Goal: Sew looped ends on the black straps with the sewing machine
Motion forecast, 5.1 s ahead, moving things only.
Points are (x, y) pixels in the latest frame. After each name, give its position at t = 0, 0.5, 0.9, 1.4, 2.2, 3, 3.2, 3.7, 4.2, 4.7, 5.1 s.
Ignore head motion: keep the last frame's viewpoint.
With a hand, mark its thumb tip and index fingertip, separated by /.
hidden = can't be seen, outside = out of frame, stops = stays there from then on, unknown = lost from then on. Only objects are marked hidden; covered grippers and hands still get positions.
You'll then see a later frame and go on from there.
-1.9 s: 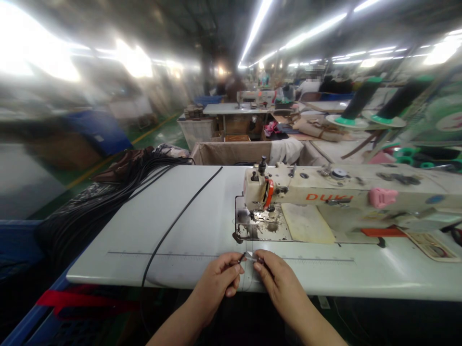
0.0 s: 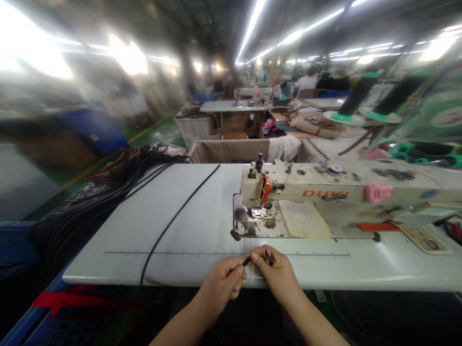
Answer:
black strap: (148, 261) (148, 262) (147, 261) (207, 211) (234, 203) (239, 199) (238, 197) (238, 183) (239, 183) (238, 177) (241, 169)
metal thread snips: (268, 258) (264, 256) (279, 262) (358, 272) hidden (258, 262) (255, 255) (253, 243) (256, 245) (254, 243) (254, 241)
left hand: (248, 263)/(245, 277) (244, 262)/(247, 259) (241, 274)/(248, 271) (196, 207)/(208, 203) unknown
right hand: (251, 251)/(250, 260) (256, 256)/(254, 252) (261, 256)/(260, 260) (309, 258)/(310, 256) (265, 258)/(249, 238) (256, 244)/(249, 237) (253, 239)/(249, 237) (254, 231)/(249, 228) (262, 236)/(252, 227) (261, 238)/(252, 223) (260, 236)/(252, 220)

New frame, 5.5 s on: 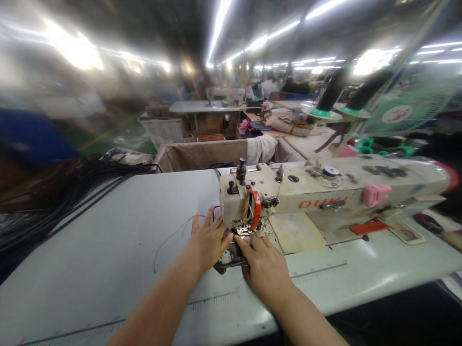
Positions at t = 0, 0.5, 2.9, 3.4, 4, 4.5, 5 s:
black strap: (218, 175) (219, 174) (207, 192) (197, 197) (185, 219) (195, 235) (197, 271)
metal thread snips: (240, 263) (240, 263) (246, 260) (247, 260) (246, 260) (249, 260) (253, 260)
left hand: (230, 233)/(231, 221) (229, 233)/(231, 222) (227, 219)/(233, 217) (223, 225)/(226, 225) (222, 236)/(228, 233) (229, 254)/(233, 239) (245, 268)/(237, 241)
right hand: (249, 254)/(236, 236) (248, 253)/(236, 235) (258, 251)/(250, 254) (260, 254)/(252, 256) (259, 252)/(251, 257) (261, 255)/(252, 256) (263, 253)/(254, 255)

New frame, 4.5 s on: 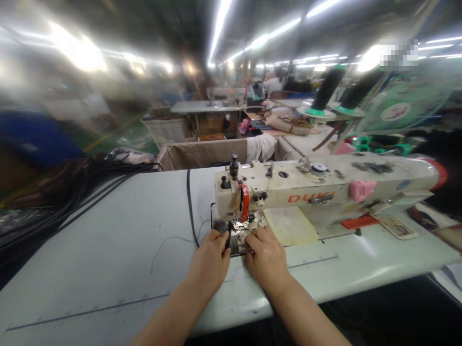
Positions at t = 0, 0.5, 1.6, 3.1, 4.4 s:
black strap: (193, 229) (195, 261) (203, 310) (213, 311) (204, 311)
metal thread snips: (244, 252) (248, 252) (269, 235) (255, 220) (254, 220)
left hand: (226, 247)/(230, 233) (241, 260)/(234, 235) (208, 238)/(212, 239) (214, 242)/(218, 240) (212, 216)/(215, 221)
right hand: (256, 248)/(247, 249) (257, 246)/(249, 248) (267, 235)/(261, 225) (258, 216)/(255, 224) (252, 215)/(247, 215)

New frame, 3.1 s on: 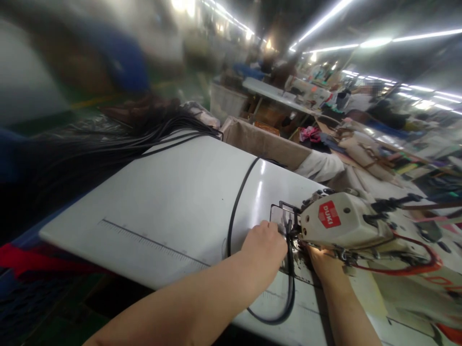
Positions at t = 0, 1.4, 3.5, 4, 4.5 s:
black strap: (256, 316) (249, 311) (220, 258) (254, 293) (290, 330)
left hand: (271, 249)/(275, 248) (280, 223)/(279, 229) unknown
right hand: (310, 244)/(302, 248) (305, 240)/(297, 235) (287, 296)/(285, 288) unknown

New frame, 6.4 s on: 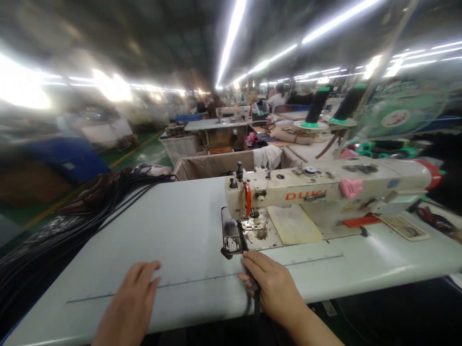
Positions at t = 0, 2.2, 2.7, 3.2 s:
black strap: (256, 293) hidden hidden (240, 248)
right hand: (246, 271)/(240, 260) outside outside outside

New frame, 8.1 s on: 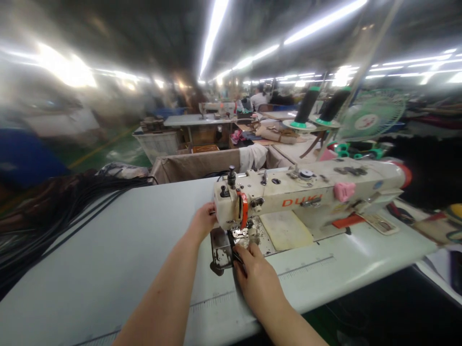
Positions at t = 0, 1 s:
metal thread snips: (239, 263) (201, 257)
black strap: (232, 241) (208, 233)
left hand: (222, 213)/(222, 211) (178, 261)/(177, 258)
right hand: (240, 260)/(234, 248) (202, 245)/(198, 265)

